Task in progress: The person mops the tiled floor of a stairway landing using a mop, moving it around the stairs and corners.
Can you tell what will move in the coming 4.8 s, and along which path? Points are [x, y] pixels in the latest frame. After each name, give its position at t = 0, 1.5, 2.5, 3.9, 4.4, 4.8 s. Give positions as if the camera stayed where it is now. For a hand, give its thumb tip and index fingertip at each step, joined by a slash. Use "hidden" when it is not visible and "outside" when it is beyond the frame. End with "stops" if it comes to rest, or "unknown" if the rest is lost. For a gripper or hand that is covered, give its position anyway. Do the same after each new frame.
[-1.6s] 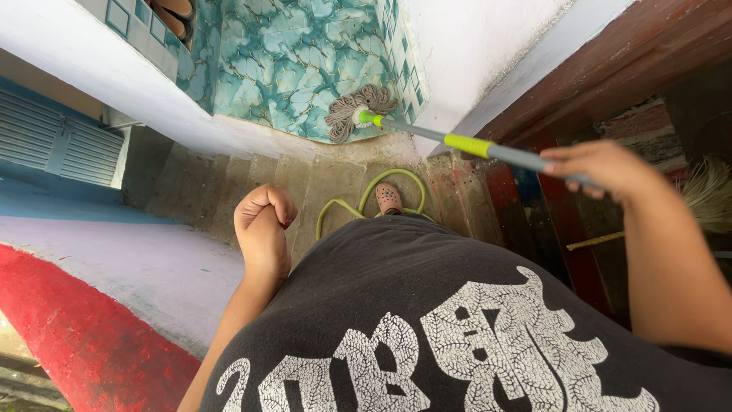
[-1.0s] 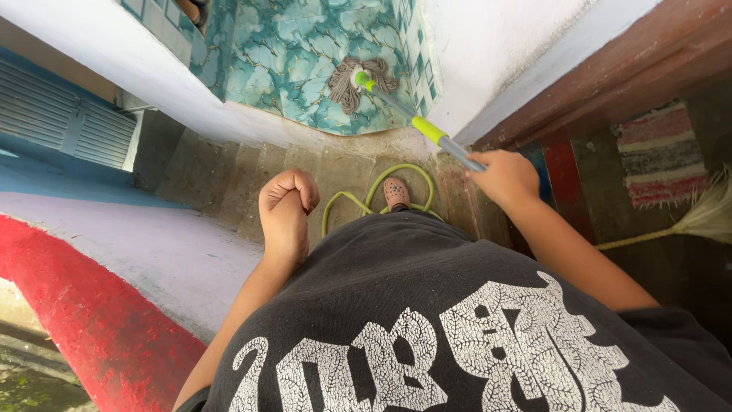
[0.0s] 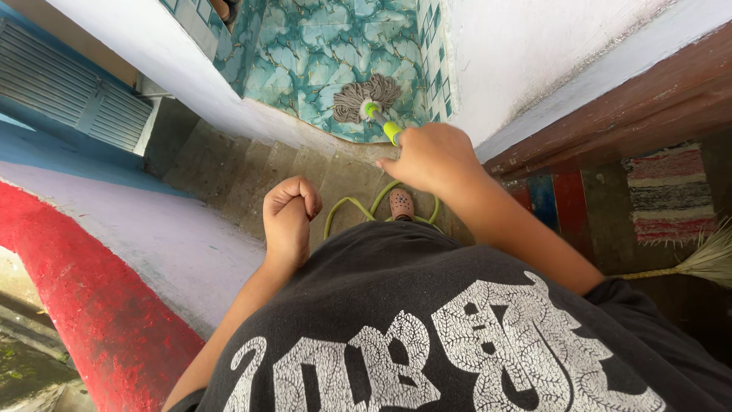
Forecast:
string mop with grey and green handle: [381, 119] [387, 125] [398, 107] [384, 86] [393, 131] [391, 135]
left hand: [308, 207]/[309, 211] [314, 196]/[316, 202] [299, 197]/[300, 201] [299, 210]/[301, 212] [316, 202]/[319, 205] [322, 205]/[325, 209]
right hand: [382, 166]/[408, 158] [440, 202]/[425, 191] [460, 182]/[464, 189] [433, 152]/[434, 135] [485, 206]/[482, 176] [475, 203]/[473, 179]

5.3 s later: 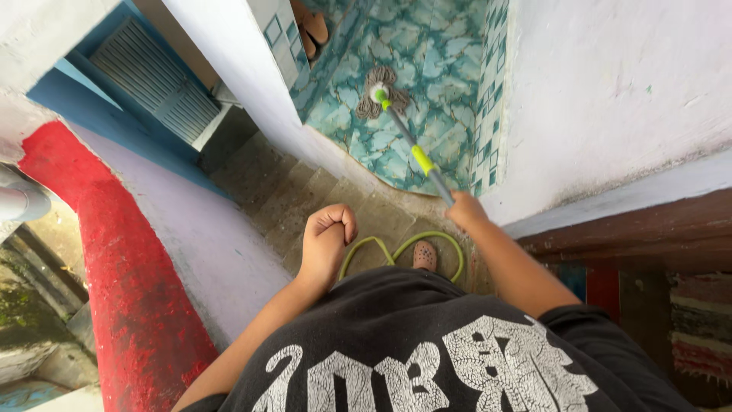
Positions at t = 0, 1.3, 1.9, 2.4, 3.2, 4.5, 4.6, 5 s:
string mop with grey and green handle: [407, 137] [395, 163] [419, 166] [423, 189] [396, 135] [481, 203] [478, 183] [477, 125]
left hand: [344, 237]/[348, 239] [343, 252]/[345, 255] [348, 263]/[350, 267] [344, 266]/[346, 269] [327, 251]/[330, 253] [373, 238]/[376, 241] [375, 228]/[376, 231] [350, 191]/[353, 190]
right hand: [444, 214]/[448, 194] [459, 212]/[457, 204] [500, 240]/[492, 212] [523, 255]/[507, 229] [461, 180]/[453, 163] [516, 305]/[511, 288] [505, 281]/[500, 265] [497, 204]/[488, 193]

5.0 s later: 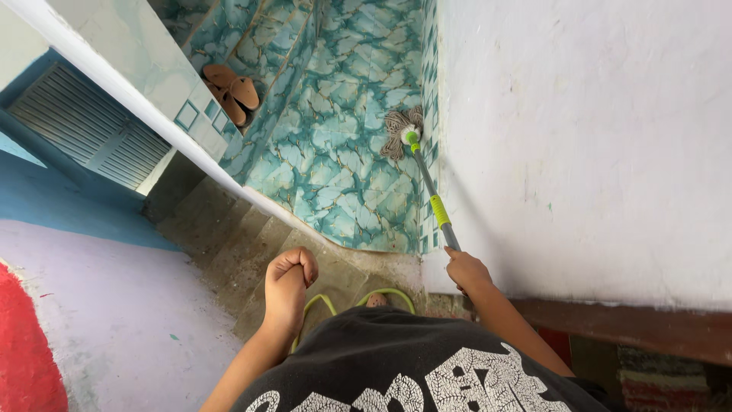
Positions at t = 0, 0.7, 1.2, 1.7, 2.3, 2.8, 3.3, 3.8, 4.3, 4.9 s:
string mop with grey and green handle: [429, 183] [417, 99] [417, 70] [387, 40] [389, 2] outside outside outside outside [355, 21]
left hand: [305, 277]/[307, 278] [284, 185]/[285, 185] [299, 93]/[300, 87] outside outside outside outside outside outside outside
right hand: [456, 261]/[446, 247] [438, 165]/[429, 149] [423, 110]/[426, 117] [406, 98]/[408, 84] [398, 66]/[394, 57] outside [382, 11]/[387, 13] [388, 8]/[393, 13] [387, 42]/[394, 32] [395, 83]/[402, 77]

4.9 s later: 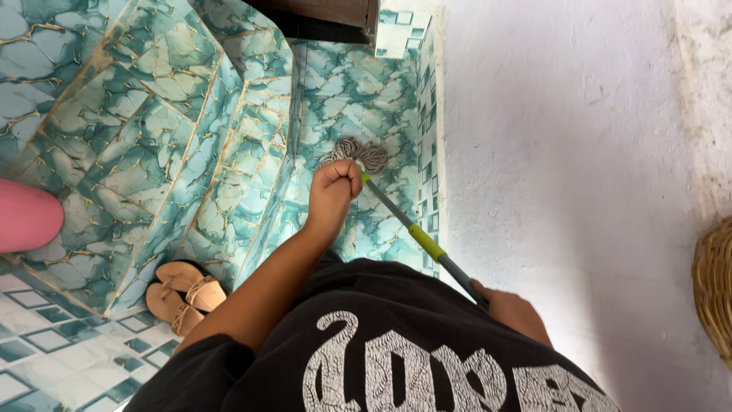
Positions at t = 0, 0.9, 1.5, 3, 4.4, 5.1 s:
string mop with grey and green handle: [404, 219] [395, 149] [419, 115] [305, 39] [155, 48] [163, 107]
left hand: [350, 190]/[355, 190] [261, 179]/[267, 178] [240, 272]/[244, 273] [329, 96]/[318, 59] [255, 34]/[236, 56] [249, 118]/[228, 142]
right hand: [474, 309]/[474, 284] [443, 214]/[447, 210] [465, 176]/[475, 173] [431, 2]/[384, 4] [217, 68]/[245, 67] [236, 237]/[248, 207]

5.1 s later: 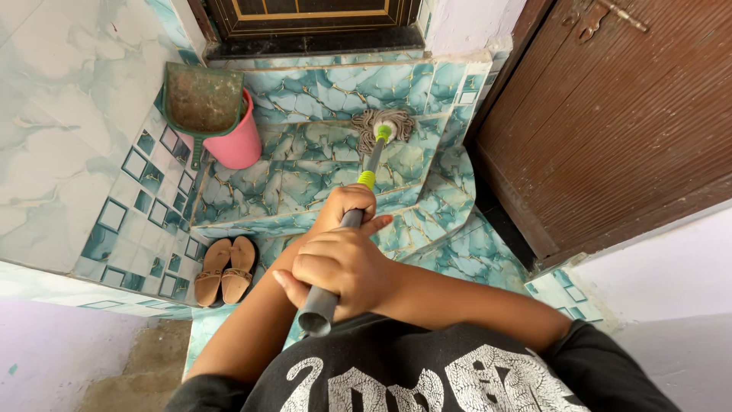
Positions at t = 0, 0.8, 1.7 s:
string mop with grey and green handle: [371, 167] [369, 177] [358, 198]
left hand: [397, 223]/[369, 213] [378, 250]/[347, 232] [288, 250]/[326, 240]
right hand: [279, 277]/[309, 279] [268, 311]/[306, 301] [214, 295]/[251, 290]

